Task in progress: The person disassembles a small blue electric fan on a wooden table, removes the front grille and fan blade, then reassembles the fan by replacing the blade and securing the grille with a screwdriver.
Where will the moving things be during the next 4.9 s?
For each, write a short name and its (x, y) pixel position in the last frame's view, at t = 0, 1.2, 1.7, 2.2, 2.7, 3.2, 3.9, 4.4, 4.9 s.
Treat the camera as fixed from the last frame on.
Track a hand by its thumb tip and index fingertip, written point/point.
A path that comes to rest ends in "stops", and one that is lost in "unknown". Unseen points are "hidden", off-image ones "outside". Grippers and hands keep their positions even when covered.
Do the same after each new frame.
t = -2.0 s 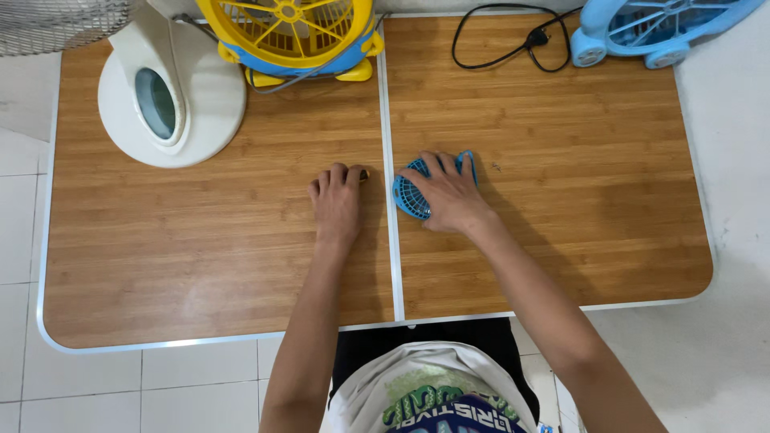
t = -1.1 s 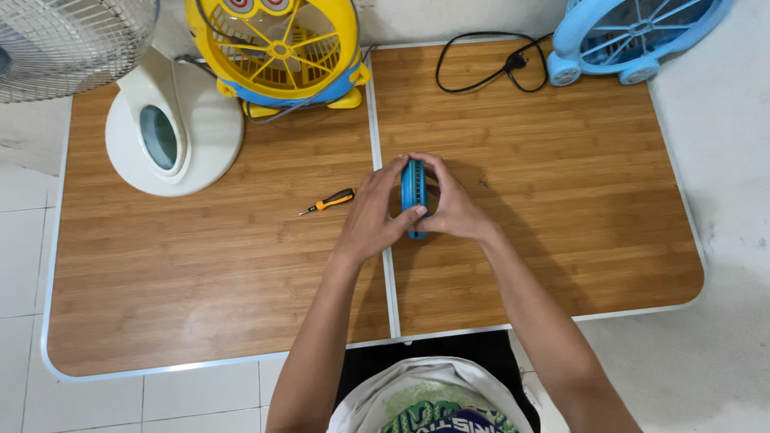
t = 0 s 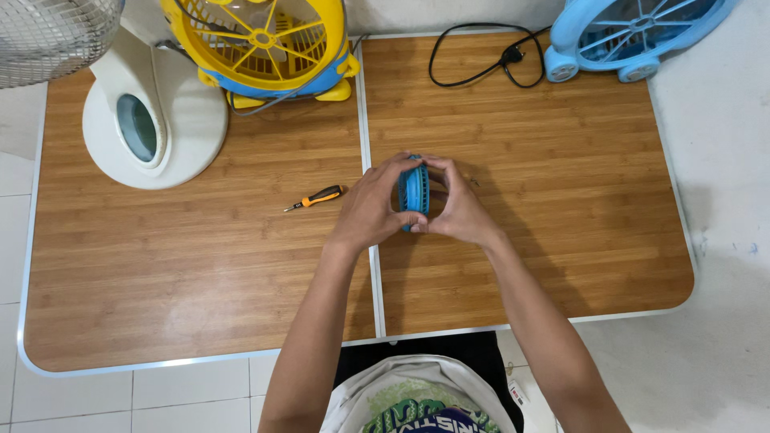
right hand: (407, 233)/(423, 160) (418, 228)/(428, 157) (411, 208)/(414, 175) (412, 211)/(419, 162) (425, 214)/(423, 167) (430, 211)/(428, 173) (425, 213)/(416, 170) (430, 209)/(429, 171) (429, 206)/(427, 169)

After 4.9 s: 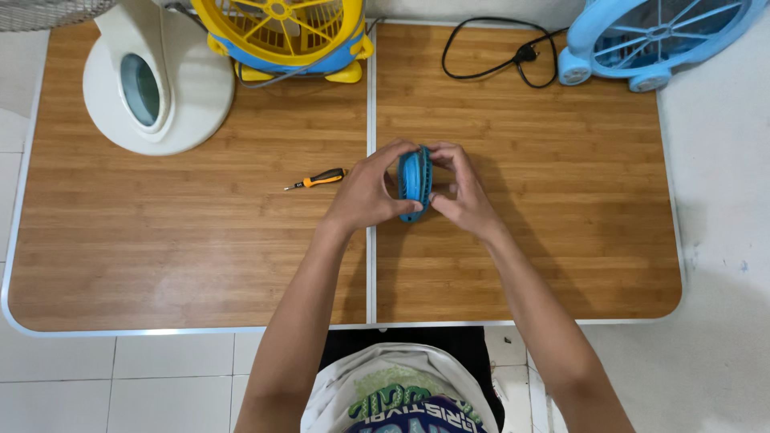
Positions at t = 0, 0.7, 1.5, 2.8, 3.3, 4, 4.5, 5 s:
small blue spiral front grille: (408, 184) (394, 186) (372, 144) (363, 136) stops
small blue fan rear housing with motor: (426, 184) (420, 186) (429, 154) stops
clear plastic fan blade: hidden (416, 184) (432, 150) (420, 149) stops
left hand: (420, 210)/(416, 141) (400, 210)/(394, 147) (345, 135)/(346, 117) (343, 109)/(334, 95) (417, 163)/(410, 134) (418, 166)/(417, 141) (422, 168)/(421, 140) (422, 166)/(424, 138)
right hand: (431, 195)/(432, 157) (420, 194)/(425, 153) (454, 117)/(451, 114) (435, 133)/(437, 116) (420, 176)/(436, 132) (426, 169)/(432, 166) stops

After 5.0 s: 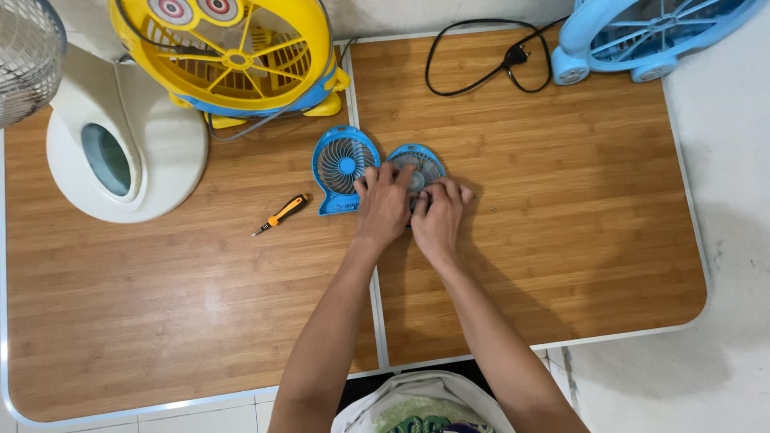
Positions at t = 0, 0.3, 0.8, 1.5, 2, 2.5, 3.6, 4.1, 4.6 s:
orange and black screwdriver: (280, 214) (280, 214) (280, 214) (280, 214) (280, 214) (280, 214) (272, 202) (295, 193) (378, 198)
small blue fan rear housing with motor: (415, 183) (413, 182) (412, 185) (422, 178) (422, 178) (422, 178) (397, 185) (403, 182) (405, 195)
clear plastic fan blade: (415, 179) (413, 180) (412, 177) (500, 147) (500, 145) (502, 142) (503, 136) stops
left hand: (414, 196)/(413, 167) (414, 195)/(411, 165) (412, 194)/(408, 165) (513, 165)/(513, 132) (516, 152)/(513, 123) (513, 154)/(510, 117) (278, 222)/(274, 194) (296, 200)/(287, 181) (381, 205)/(374, 187)
right hand: (423, 195)/(425, 194) (423, 193)/(425, 190) (423, 190)/(429, 186) (521, 165)/(533, 146) (525, 152)/(530, 141) (526, 144)/(531, 131) (355, 203)/(353, 176) (407, 189)/(409, 173) (411, 206)/(411, 187)

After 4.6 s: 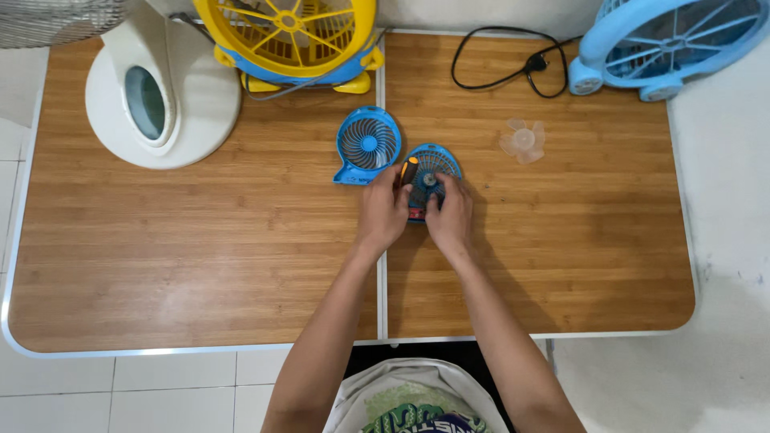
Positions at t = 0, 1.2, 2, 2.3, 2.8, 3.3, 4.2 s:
orange and black screwdriver: (404, 182) (369, 211) (349, 214) stops
small blue fan rear housing with motor: (430, 183) (441, 182) (442, 186) (437, 189) (438, 197) stops
clear plastic fan blade: (522, 141) (522, 141) (522, 141) (522, 141) (522, 141) (522, 143) (498, 145)
left hand: (408, 187)/(404, 169) (375, 216)/(381, 201) (398, 212)/(402, 181) (455, 193)/(461, 165) (498, 201)/(490, 156) (520, 175)/(520, 132) (505, 160)/(508, 126)
right hand: (434, 194)/(436, 176) (421, 223)/(416, 200) (436, 199)/(436, 182) (486, 191)/(490, 175) (524, 194)/(528, 179) (545, 161)/(556, 147) (518, 159)/(529, 138)

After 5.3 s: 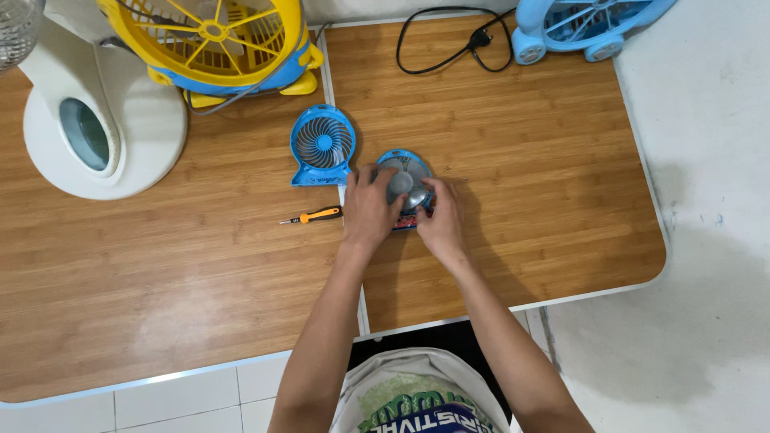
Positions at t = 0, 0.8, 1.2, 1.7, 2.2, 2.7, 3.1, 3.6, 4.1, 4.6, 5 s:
right hand: (420, 207)/(425, 180) (415, 191)/(411, 181) (415, 191)/(411, 182) (416, 191)/(410, 181) (417, 182)/(415, 167) (412, 184)/(412, 169) (412, 184)/(414, 167) (408, 189)/(414, 161) (406, 178)/(411, 163) (401, 191)/(410, 168) (401, 192)/(413, 168)

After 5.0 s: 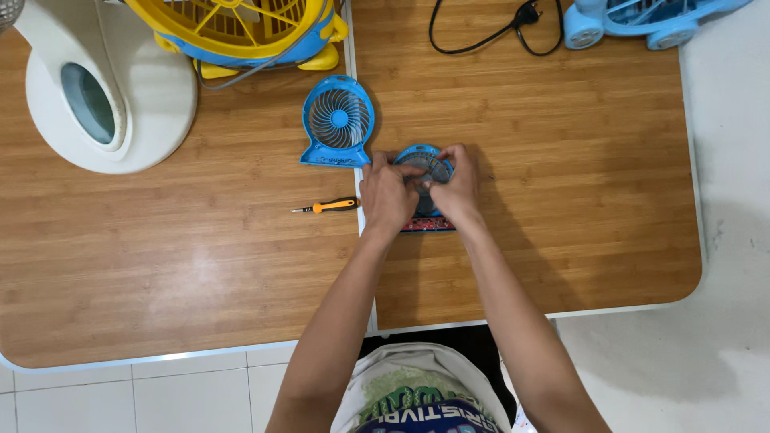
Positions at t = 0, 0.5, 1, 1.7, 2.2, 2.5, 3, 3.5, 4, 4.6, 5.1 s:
small blue spiral front grille: (338, 121) (338, 121) (338, 121) (338, 121) (324, 137) (318, 144) stops
small blue fan rear housing with motor: (423, 186) (423, 180) (422, 173) (416, 174) (409, 164) (410, 161) (408, 163) (408, 160) (410, 161) stops
clear plastic fan blade: (423, 182) (423, 175) (424, 168) (416, 169) (409, 159) stops
left hand: (419, 184)/(422, 169) (420, 188)/(415, 156) (417, 185)/(414, 159) (387, 178)/(385, 146) (364, 186)/(354, 155) (357, 186)/(349, 162) (406, 173)/(401, 150) (413, 173)/(399, 156) (404, 178)/(401, 164) (399, 166)/(404, 151) (404, 167)/(404, 153)
right hand: (425, 182)/(442, 157) (430, 177)/(439, 159) (434, 181)/(444, 154) (414, 184)/(425, 163) (400, 177)/(406, 156) (421, 175)/(419, 149) (413, 175)/(423, 149) (425, 167)/(424, 151) (427, 155)/(429, 141) (421, 172)/(435, 151) (416, 169)/(421, 155)

